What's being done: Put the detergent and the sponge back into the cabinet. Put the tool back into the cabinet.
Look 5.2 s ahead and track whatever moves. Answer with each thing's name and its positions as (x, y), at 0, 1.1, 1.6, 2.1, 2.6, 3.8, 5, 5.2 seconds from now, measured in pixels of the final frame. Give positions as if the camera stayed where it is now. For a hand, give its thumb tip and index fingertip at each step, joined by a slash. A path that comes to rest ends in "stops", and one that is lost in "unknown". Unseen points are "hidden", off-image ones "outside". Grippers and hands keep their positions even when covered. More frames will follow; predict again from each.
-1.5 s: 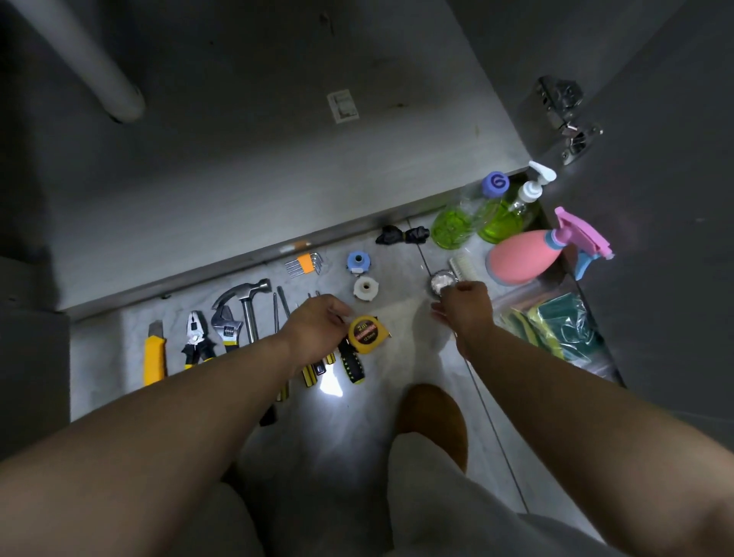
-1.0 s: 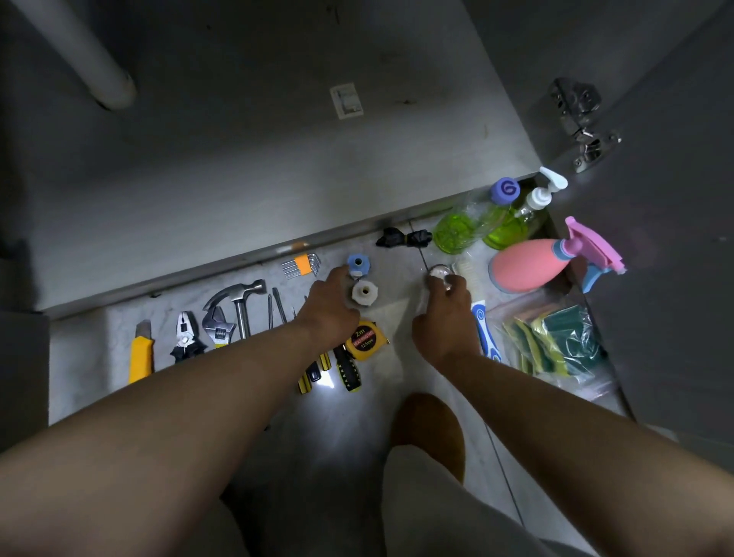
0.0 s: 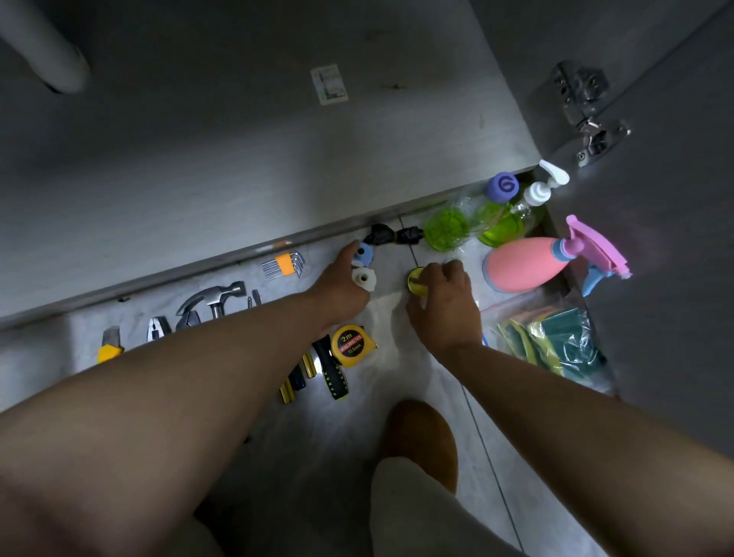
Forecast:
yellow tape measure: (352, 345) (354, 344) (388, 342) (330, 262) stops
white plastic fitting: (364, 278) (394, 284) stops
claw hammer with black grip: (218, 308) (218, 308) (218, 308) (218, 308) (218, 308) (222, 365) (96, 392) (68, 400)
adjustable wrench: (189, 322) (189, 322) (189, 322) (189, 322) (189, 322) (209, 371) (296, 348) (304, 355)
yellow-handled pliers: (158, 330) (158, 330) (158, 330) (158, 330) (158, 330) (186, 351) (273, 344) (273, 344)
yellow utility knife: (110, 347) (110, 347) (110, 347) (110, 347) (110, 347) (157, 363) (224, 371) (224, 371)
long yellow-striped screwdriver: (250, 302) (250, 302) (250, 302) (250, 302) (250, 302) (220, 342) hidden hidden
long yellow-striped screwdriver: (286, 388) (286, 388) (286, 388) (286, 388) (286, 388) (239, 337) (107, 442) (107, 442)
left hand: (369, 294)/(356, 242) (348, 355)/(350, 319) (350, 345)/(362, 325) (246, 351)/(260, 342) (57, 373)/(86, 332) (205, 390)/(158, 347) (133, 368)/(148, 373) (110, 378)/(122, 379)
right hand: (415, 300)/(424, 281) (404, 307)/(396, 277) (377, 362)/(388, 317) (344, 281)/(336, 242) (330, 353)/(321, 320) (222, 388)/(243, 374) (282, 371)/(295, 356) (304, 366)/(313, 355)

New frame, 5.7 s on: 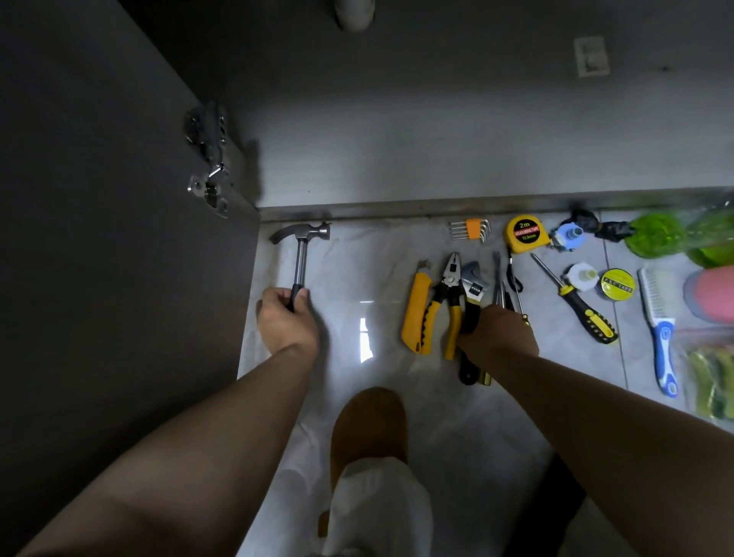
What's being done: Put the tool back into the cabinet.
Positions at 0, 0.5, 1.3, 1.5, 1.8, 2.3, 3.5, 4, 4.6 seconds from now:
adjustable wrench: (471, 316) (476, 314) (331, 303) (326, 299) stops
yellow-handled pliers: (446, 300) (446, 300) (445, 300) (445, 300) (450, 302) (363, 298) (350, 304) stops
left hand: (299, 289)/(293, 295) (331, 296)/(312, 289) (339, 305)/(334, 310) (334, 310)/(328, 300) (331, 312)/(327, 294) (363, 286)/(366, 301) (289, 315)/(292, 297) (289, 315)/(290, 298) (326, 313)/(325, 285)
right hand: (465, 332)/(474, 335) (477, 328)/(482, 337) (443, 334)/(464, 323) (444, 324)/(458, 323) (451, 328)/(458, 328) (406, 337)/(404, 330) (362, 371)/(353, 327) (355, 371)/(354, 338) (351, 364)/(356, 334)

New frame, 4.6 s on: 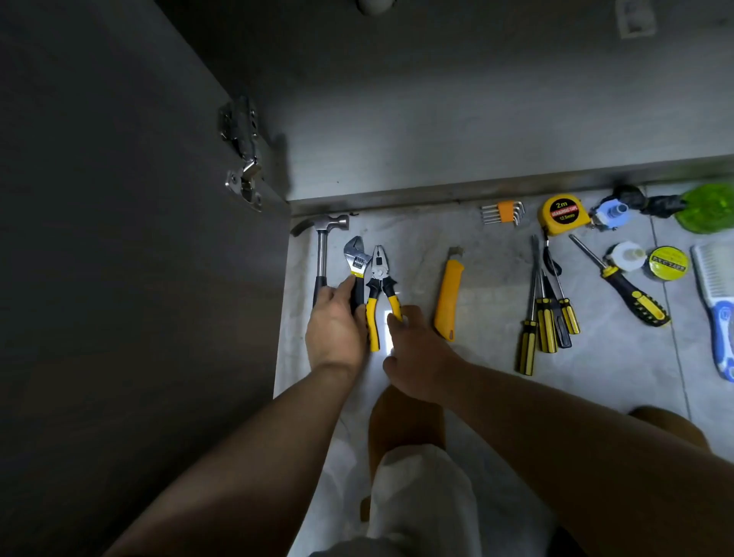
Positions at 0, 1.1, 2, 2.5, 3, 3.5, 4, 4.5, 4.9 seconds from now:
yellow utility knife: (448, 294) (462, 286) (516, 302) (424, 281) stops
thick black-and-yellow screwdriver: (623, 283) (623, 283) (601, 306) (584, 304) (482, 290) (445, 286) (441, 279) (433, 286) (439, 281)
long yellow-striped screwdriver: (542, 300) (542, 300) (542, 300) (542, 300) (542, 300) (549, 301) (489, 291) (466, 288) (482, 274)
left hand: (358, 303)/(356, 275) (461, 321)/(461, 271) (508, 337)/(513, 289) (418, 311)/(425, 289) (494, 296)/(493, 312) (464, 308)/(437, 300) (447, 326)/(451, 273) (431, 334)/(437, 286) (525, 372)/(542, 322)
right hand: (385, 353)/(389, 323) (553, 328)/(560, 305) (592, 323)/(612, 323) (574, 325)/(590, 321) (486, 317)/(491, 308) (542, 334)/(557, 338) (476, 324)/(480, 329) (459, 312)/(466, 315) (578, 323)/(594, 314)

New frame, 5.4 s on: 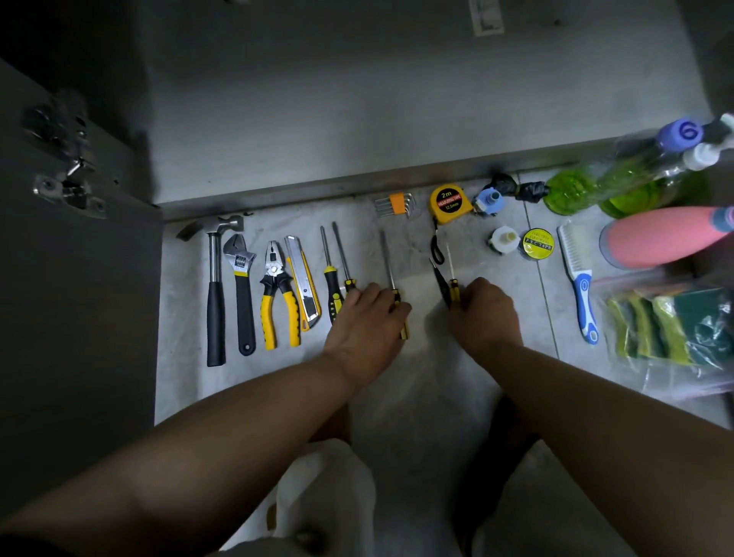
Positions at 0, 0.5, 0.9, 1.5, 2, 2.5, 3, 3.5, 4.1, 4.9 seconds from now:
yellow tape measure: (450, 202) (450, 202) (450, 202) (442, 198) (486, 266) (526, 288) stops
long yellow-striped screwdriver: (395, 289) (370, 279) (373, 282) (390, 293) (390, 293) (390, 293) (378, 277) stops
long yellow-striped screwdriver: (347, 276) (347, 276) (347, 276) (347, 276) (347, 276) (367, 314) (341, 259) (344, 270) (351, 271) (283, 320)
small yellow-striped screwdriver: (454, 283) (393, 288) (398, 295) (398, 295) (398, 295) (401, 291) (398, 289) stops
black voltage tester pen: (444, 288) (444, 288) (441, 293) (431, 279) (431, 279) (431, 279) (431, 279) (444, 273) (459, 268) (458, 289)
hex key set in orange holder: (396, 203) (396, 203) (396, 203) (396, 203) (434, 216) (440, 223) stops
left hand: (402, 333)/(406, 303) (381, 326)/(385, 290) (375, 330)/(395, 283) (396, 292)/(412, 244) (412, 257)/(442, 211) (373, 281)/(364, 265) (386, 317)/(389, 284) (366, 307)/(368, 274) (362, 311)/(368, 278) (215, 331)/(205, 310)
right hand: (454, 297)/(465, 300) (403, 309)/(410, 308) (445, 314)/(451, 297) (429, 246)/(437, 193) (486, 328)/(481, 265) (415, 307)/(418, 289) (409, 312)/(410, 313) (442, 312)/(440, 291) (449, 317)/(451, 285) (364, 329)/(356, 318)

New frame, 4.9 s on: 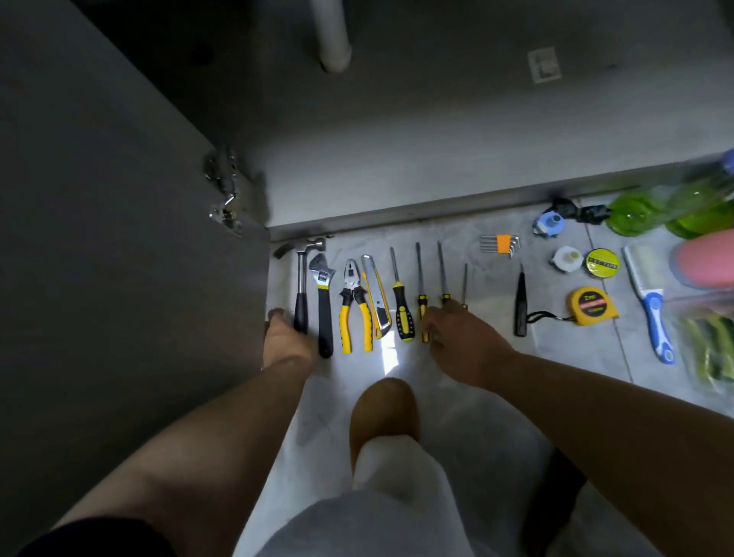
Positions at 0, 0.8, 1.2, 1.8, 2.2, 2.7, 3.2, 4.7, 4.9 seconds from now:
claw hammer with black grip: (302, 299) (326, 315) (426, 290) (405, 295) (400, 304) (420, 274) (397, 134) (286, 153) (288, 152)
adjustable wrench: (323, 304) (323, 304) (323, 304) (323, 302) (334, 296) (450, 227) (507, 179) (392, 190) (375, 181)
left hand: (302, 335)/(294, 317) (324, 349)/(326, 343) (358, 307)/(377, 308) (328, 326)/(322, 323) (341, 322)/(352, 315) (456, 267)/(471, 250) (420, 169)/(427, 167) (333, 165)/(332, 160) (385, 174)/(397, 183)
right hand: (436, 336)/(427, 326) (379, 329)/(386, 346) (411, 293)/(407, 294) (396, 302)/(393, 302) (393, 302)/(390, 308) (468, 210)/(430, 226) (504, 184)/(483, 184) (390, 207)/(379, 198) (367, 198)/(364, 184)

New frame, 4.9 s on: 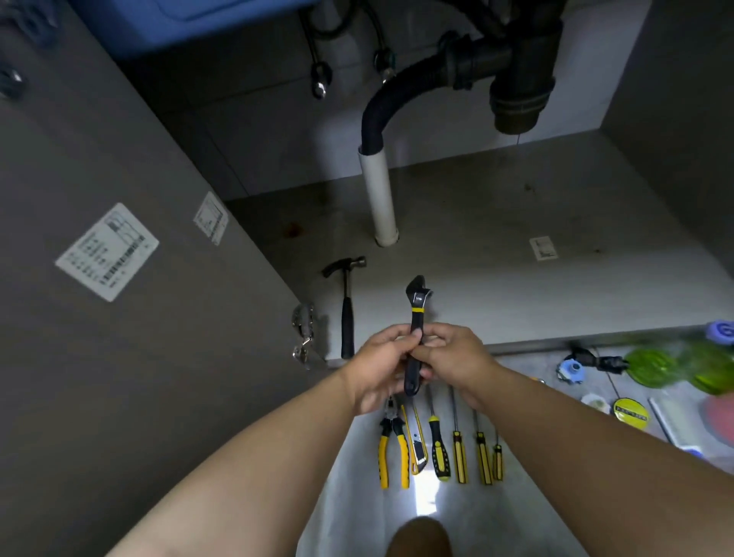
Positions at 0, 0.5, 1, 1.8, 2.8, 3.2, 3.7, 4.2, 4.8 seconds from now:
claw hammer with black grip: (347, 306) (347, 306) (347, 306) (333, 295) stops
adjustable wrench: (415, 335) (373, 319) (371, 306) (370, 308) (356, 301) stops
yellow-handled pliers: (392, 435) (392, 435) (392, 435) (392, 435) (392, 435) (393, 432) (399, 427) (410, 394) (385, 305)
yellow utility knife: (414, 434) (414, 434) (414, 434) (414, 434) (414, 434) (414, 434) (414, 434) (403, 441) (401, 417)
left hand: (423, 332)/(431, 337) (374, 327)/(384, 321) (370, 319)/(373, 303) (335, 318)/(334, 289) (369, 343)/(372, 317) (412, 448)/(383, 431) (414, 436)/(399, 434) (387, 388)/(410, 413) (403, 440)/(398, 439)
right hand: (409, 349)/(407, 338) (437, 364)/(426, 362) (435, 360)/(425, 361) (433, 361)/(422, 365) (452, 397)/(438, 383) (446, 453)/(437, 442) (413, 446)/(413, 437) (409, 402)/(409, 405) (387, 313)/(382, 316)

